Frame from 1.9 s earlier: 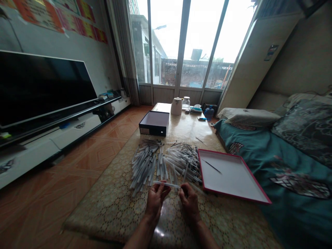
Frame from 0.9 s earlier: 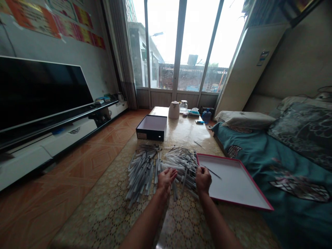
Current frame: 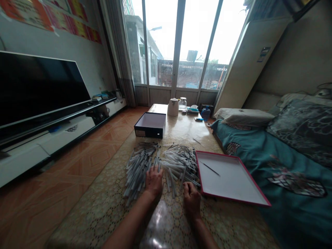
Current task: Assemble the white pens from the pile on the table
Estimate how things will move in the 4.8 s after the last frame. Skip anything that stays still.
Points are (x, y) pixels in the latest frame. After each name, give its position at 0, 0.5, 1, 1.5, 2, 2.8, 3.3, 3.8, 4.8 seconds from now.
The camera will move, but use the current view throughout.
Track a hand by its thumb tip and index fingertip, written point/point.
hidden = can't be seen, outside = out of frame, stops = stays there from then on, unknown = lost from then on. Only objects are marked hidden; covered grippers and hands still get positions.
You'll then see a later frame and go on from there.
bunch of white pens: (155, 165) (148, 171) (144, 174) (142, 178) stops
white pen: hidden hidden hidden (151, 179) (164, 185) (170, 197) (171, 199) (171, 199) (178, 207)
left hand: (161, 178)/(163, 172) (149, 186)/(154, 181) (143, 192)/(148, 186) (155, 186)/(155, 182) (164, 183)/(162, 185) (167, 204)/(167, 203) unknown
right hand: (186, 184)/(183, 186) (185, 184)/(182, 186) (185, 184)/(183, 186) (183, 186)/(181, 188) (174, 193)/(172, 193) (176, 200)/(174, 203) (177, 204)/(175, 207) (176, 205)/(175, 208) (185, 212)/(183, 215)

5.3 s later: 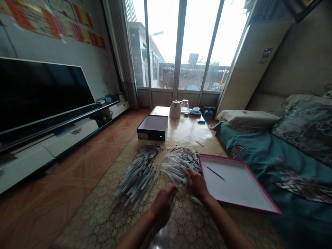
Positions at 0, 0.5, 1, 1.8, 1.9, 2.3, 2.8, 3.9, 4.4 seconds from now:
white pen: (176, 188) (159, 189) (165, 195) stops
left hand: (177, 190)/(178, 194) (154, 184)/(156, 184) (161, 192)/(161, 191) (161, 193)/(162, 194) (162, 193)/(162, 194) (162, 194)/(162, 194) (162, 194)/(162, 194) (161, 193)/(161, 194) (159, 193)/(159, 194)
right hand: (187, 173)/(184, 172) (182, 183)/(179, 190) (179, 195)/(179, 207) (180, 197)/(179, 207) (179, 199)/(179, 206) (178, 200)/(178, 203) (179, 199)/(177, 202) (181, 200)/(182, 200) (186, 196)/(186, 199)

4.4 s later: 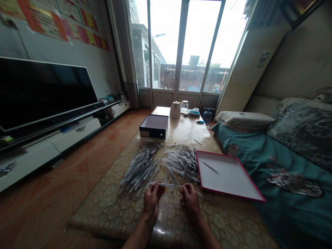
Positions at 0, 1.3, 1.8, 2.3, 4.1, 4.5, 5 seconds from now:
white pen: hidden (154, 171) (162, 182) (161, 189) (172, 191) (171, 190) (164, 176)
left hand: (160, 183)/(160, 183) (154, 177)/(154, 175) (162, 177)/(159, 181) (154, 181)/(152, 182) (170, 194)/(169, 193) (167, 196)/(169, 195) (166, 179)/(168, 182)
right hand: (183, 185)/(183, 188) (187, 179)/(184, 177) (174, 190)/(172, 188) (172, 191)/(170, 195) (175, 194)/(173, 197) (176, 196)/(173, 198) (185, 175)/(183, 178)

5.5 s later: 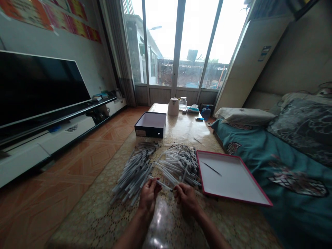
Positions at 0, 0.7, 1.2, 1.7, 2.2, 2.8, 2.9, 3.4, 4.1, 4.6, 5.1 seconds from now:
white pen: (161, 183) (163, 187) (163, 188) (163, 187) (164, 187) (163, 186) (163, 187) (163, 186) (163, 165) hidden hidden
left hand: (158, 178)/(158, 179) (160, 184)/(160, 185) (159, 185)/(160, 185) (159, 184)/(160, 184) (160, 184)/(160, 184) (159, 184)/(160, 184) (159, 184)/(160, 184) (158, 184)/(159, 183) (164, 164)/(164, 166) (148, 177)/(148, 177) (153, 173)/(151, 174)
right hand: (177, 184)/(175, 192) (175, 191)/(175, 195) (175, 192)/(175, 193) (176, 190)/(174, 194) (176, 190)/(175, 196) (177, 189)/(175, 196) (176, 190)/(176, 197) (177, 191)/(177, 194) (196, 163)/(197, 165) (187, 184)/(184, 184) (183, 190)/(180, 189)

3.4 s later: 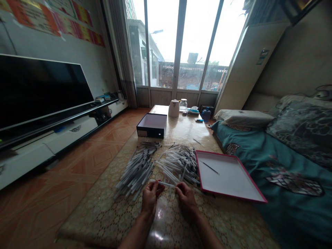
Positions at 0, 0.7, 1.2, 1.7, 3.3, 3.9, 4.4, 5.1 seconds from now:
white pen: (163, 183) (163, 163) hidden hidden hidden hidden hidden hidden
white pen: hidden hidden hidden (152, 167) (170, 198) (156, 173) (165, 187) (165, 187)
left hand: (159, 181)/(159, 181) (164, 163)/(164, 165) (149, 175)/(149, 174) (154, 171)/(152, 172) (167, 200)/(164, 199) (161, 172)/(162, 173) (161, 185)/(161, 184) (161, 184)/(161, 184)
right hand: (176, 187)/(176, 190) (195, 162)/(195, 164) (185, 182)/(183, 182) (182, 187)/(180, 186) (178, 201)/(178, 203) (184, 167)/(183, 163) (178, 186)/(177, 196) (178, 188)/(178, 196)

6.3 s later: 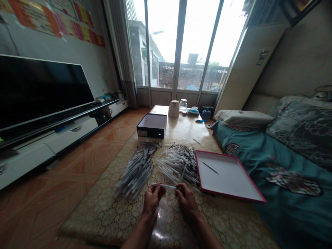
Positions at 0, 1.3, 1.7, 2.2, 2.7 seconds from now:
white pen: (164, 185) (165, 186) (159, 179) (163, 164) hidden
thin pen refill: hidden hidden (182, 180) (194, 155) hidden
left hand: (162, 183)/(161, 183) (162, 184)/(161, 184) (155, 178)/(154, 179) (167, 164)/(167, 164) (144, 186)/(144, 186)
right hand: (176, 189)/(175, 189) (177, 189)/(177, 192) (189, 180)/(190, 183) (193, 158)/(194, 159) (186, 185)/(183, 183)

